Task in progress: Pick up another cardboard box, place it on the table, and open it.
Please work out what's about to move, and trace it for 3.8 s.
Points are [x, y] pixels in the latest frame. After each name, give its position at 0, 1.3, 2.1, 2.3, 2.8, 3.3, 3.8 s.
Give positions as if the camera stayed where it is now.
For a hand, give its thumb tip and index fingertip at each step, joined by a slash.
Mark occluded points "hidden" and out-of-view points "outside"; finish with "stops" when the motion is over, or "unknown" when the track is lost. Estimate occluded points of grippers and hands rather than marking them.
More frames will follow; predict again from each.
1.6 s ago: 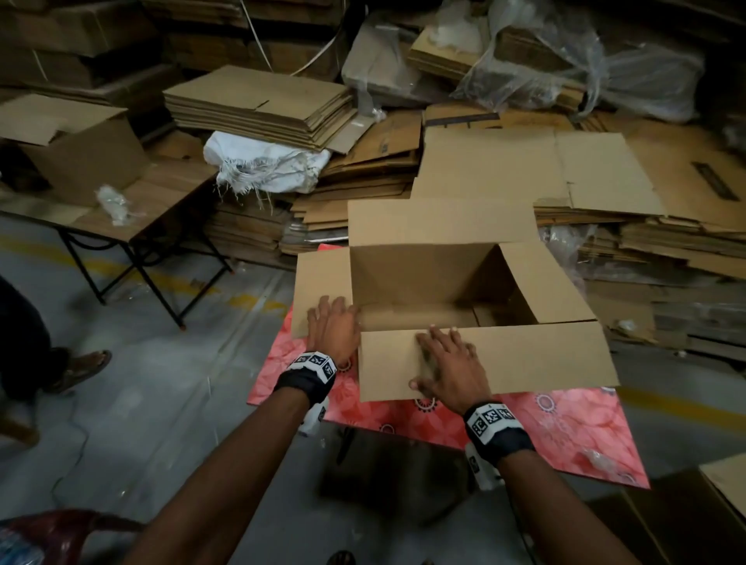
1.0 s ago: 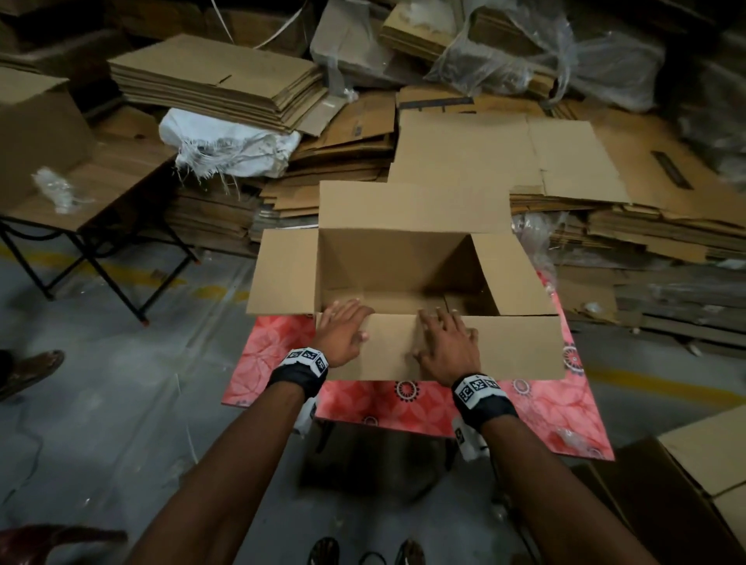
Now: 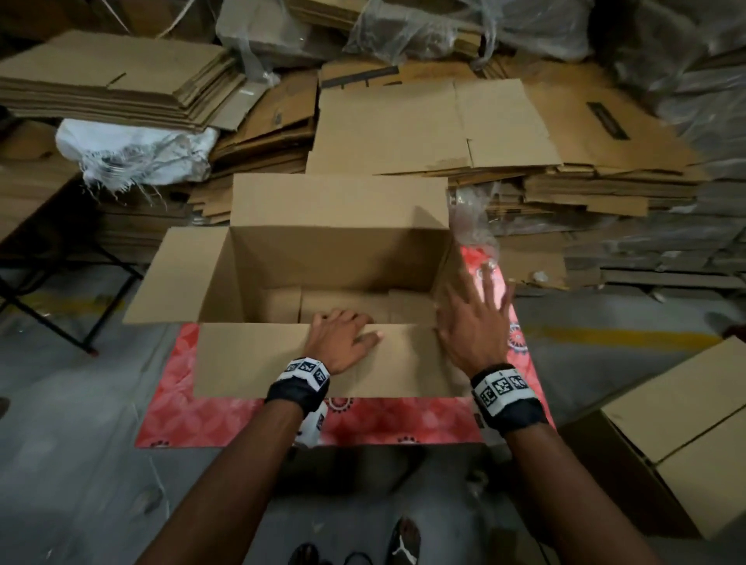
brown cardboard box: [332, 285] [336, 289] [314, 281] [331, 277] [338, 277] [344, 282] [352, 277]
left hand: [381, 333]/[371, 323] [320, 414]/[312, 359] [254, 295]/[239, 264] [274, 318]/[270, 289] [253, 356]/[210, 345] [265, 343]/[239, 330] [260, 308]/[236, 280]
right hand: [440, 311]/[446, 288] [393, 417]/[401, 376] [397, 305]/[410, 268] [390, 327]/[396, 295] [428, 352]/[463, 347] [428, 341]/[465, 318] [438, 306]/[468, 284]

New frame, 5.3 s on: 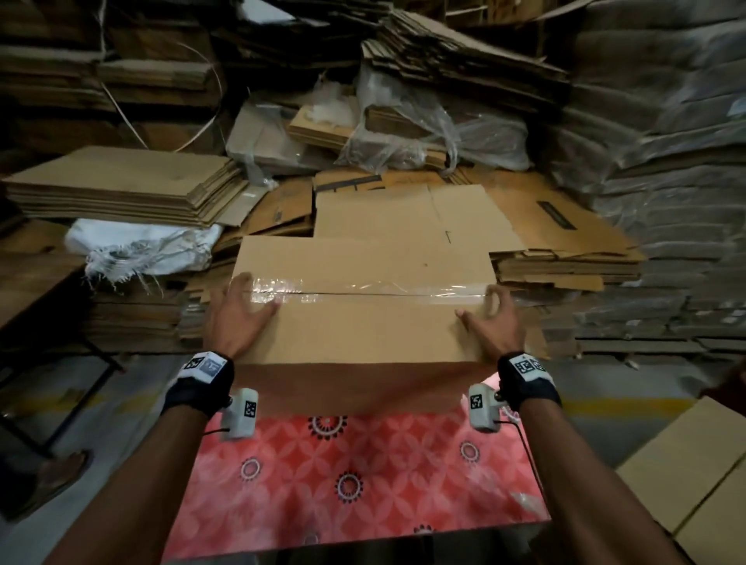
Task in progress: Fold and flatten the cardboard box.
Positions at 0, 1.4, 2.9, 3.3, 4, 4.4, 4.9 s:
brown cardboard box: [367, 320] [358, 350] [350, 385] [359, 375] [386, 364] [389, 366] [393, 370]
strip of clear packing tape: [367, 292] [364, 316] [351, 322] [352, 308] [382, 326] [388, 330] [393, 333]
left hand: [277, 301]/[251, 279] [294, 344]/[268, 322] [297, 348]/[272, 353] [295, 329]/[279, 320] [307, 390]/[292, 354] [306, 406]/[302, 388] [312, 420]/[309, 405]
right hand: [460, 312]/[485, 292] [423, 341]/[449, 314] [396, 314]/[401, 315] [383, 344]/[383, 317] [363, 386]/[369, 357] [324, 437]/[358, 370] [313, 423]/[335, 372]

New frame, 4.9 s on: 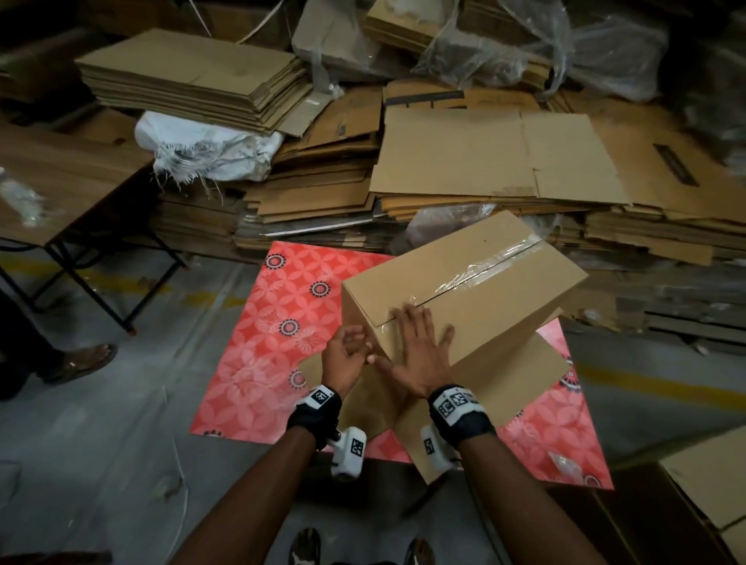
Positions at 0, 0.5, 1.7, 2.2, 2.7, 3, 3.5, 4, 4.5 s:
brown cardboard box: [457, 317] [455, 321] [456, 317] [459, 319] [461, 319] [458, 332] [451, 348] [455, 349] [441, 346]
strip of clear packing tape: [464, 277] [459, 280] [460, 277] [459, 280] [472, 275] [477, 284] [481, 302] [486, 301] [489, 304]
left hand: [365, 349]/[364, 334] [383, 364]/[362, 328] [357, 347]/[356, 351] [367, 324]/[371, 325] [406, 361]/[370, 308] [372, 349]/[353, 297] [365, 352]/[358, 293] [382, 358]/[372, 312] [363, 363]/[354, 312]
right hand: [370, 355]/[395, 308] [388, 377]/[394, 313] [384, 369]/[394, 309] [382, 324]/[377, 316] [406, 318]/[399, 306] [392, 310]/[385, 309] [384, 290]/[381, 295] [395, 313]/[399, 299] [413, 291]/[406, 295]

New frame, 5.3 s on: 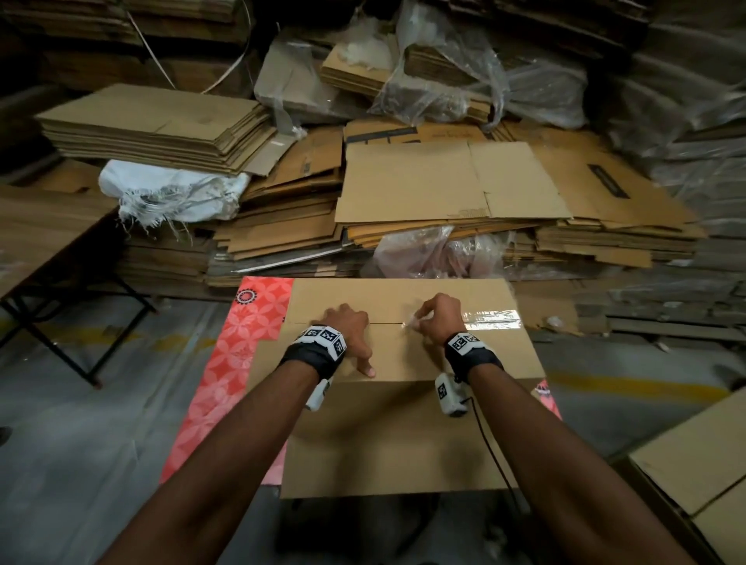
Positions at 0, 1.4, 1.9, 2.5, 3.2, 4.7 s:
brown cardboard box: [402, 367] [393, 365] [389, 363] [360, 361] [358, 356] [360, 355]
strip of clear packing tape: [466, 319] [490, 318] [466, 319] [438, 316] [449, 325] [492, 320]
left hand: [373, 374]/[361, 330] [398, 385]/[385, 342] [438, 388]/[423, 340] [391, 386]/[387, 322] [432, 371]/[405, 320] [482, 373]/[461, 318]
right hand: [408, 328]/[416, 321] [462, 296]/[464, 307] [455, 329]/[459, 315] [445, 321]/[439, 308] [429, 338]/[435, 317] [479, 330]/[476, 321]

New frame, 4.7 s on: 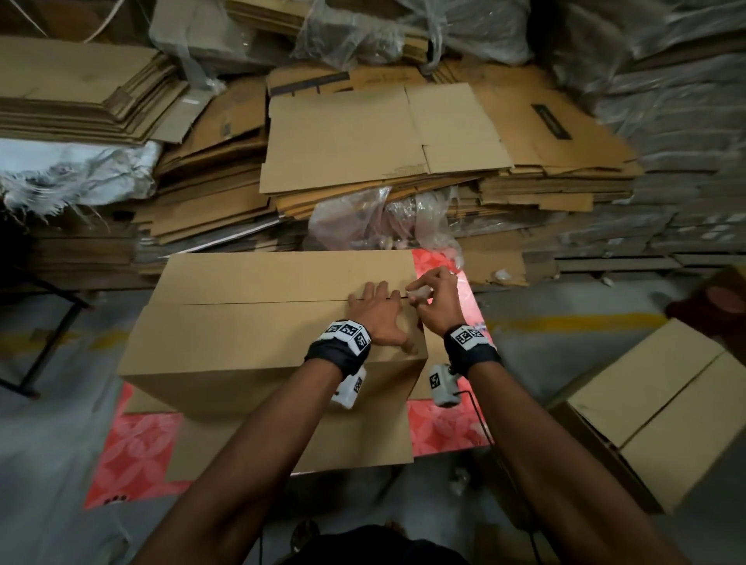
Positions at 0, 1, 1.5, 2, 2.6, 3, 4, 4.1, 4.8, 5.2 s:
brown cardboard box: [286, 347] [271, 344] [273, 337] [276, 340] [272, 341] [276, 343] [302, 297] [297, 298] [277, 301] [282, 302]
strip of clear packing tape: [420, 296] [481, 415] [480, 428] [457, 427] [464, 435] stops
left hand: [415, 351]/[394, 293] [425, 366]/[406, 297] [419, 368]/[406, 299] [417, 370]/[406, 300] [412, 365]/[407, 298] [399, 365]/[407, 290] [367, 287]/[357, 283] [353, 257]/[333, 280] [341, 356]/[303, 312] [329, 365]/[330, 330]
right hand: [414, 303]/[409, 294] [478, 418]/[472, 419] [470, 439]/[483, 427] [456, 439]/[456, 420] [445, 379]/[453, 371] [411, 323]/[413, 299] [397, 316]/[380, 288] [395, 314]/[380, 287] [374, 300]/[378, 289] [379, 286]/[383, 281]

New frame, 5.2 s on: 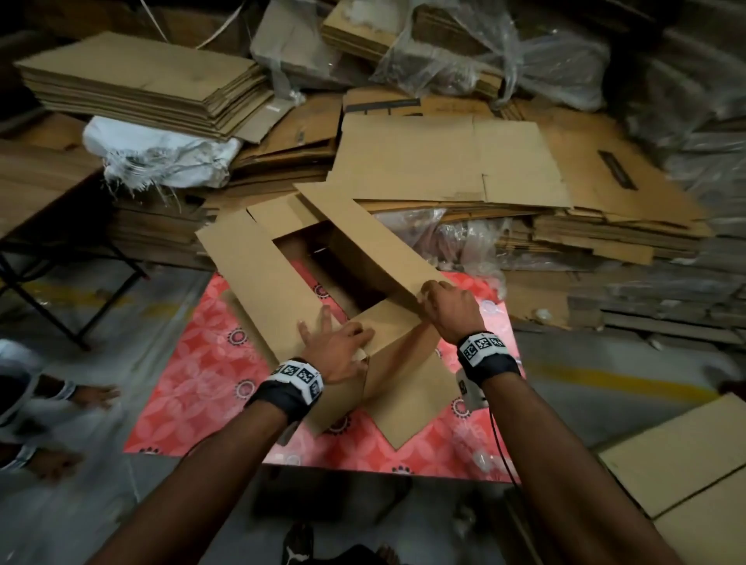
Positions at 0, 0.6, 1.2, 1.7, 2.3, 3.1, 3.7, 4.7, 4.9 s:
brown cardboard box: [332, 297] [344, 285] [342, 294] [344, 294] [343, 298] [367, 287] [369, 289] [361, 282] [363, 274]
left hand: [366, 364]/[371, 332] [374, 353]/[364, 323] [372, 356]/[362, 323] [317, 341]/[327, 314] [373, 359]/[347, 323] [412, 342]/[376, 310] [426, 337]/[405, 316] [291, 285]/[309, 282] [294, 280]/[301, 277]
right hand: [425, 299]/[429, 295] [446, 304]/[464, 281] [444, 302]/[454, 290] [426, 301]/[430, 289] [378, 318]/[362, 314] [489, 323]/[490, 322] [466, 330]/[486, 322] [320, 308]/[324, 306] [321, 307]/[325, 302]

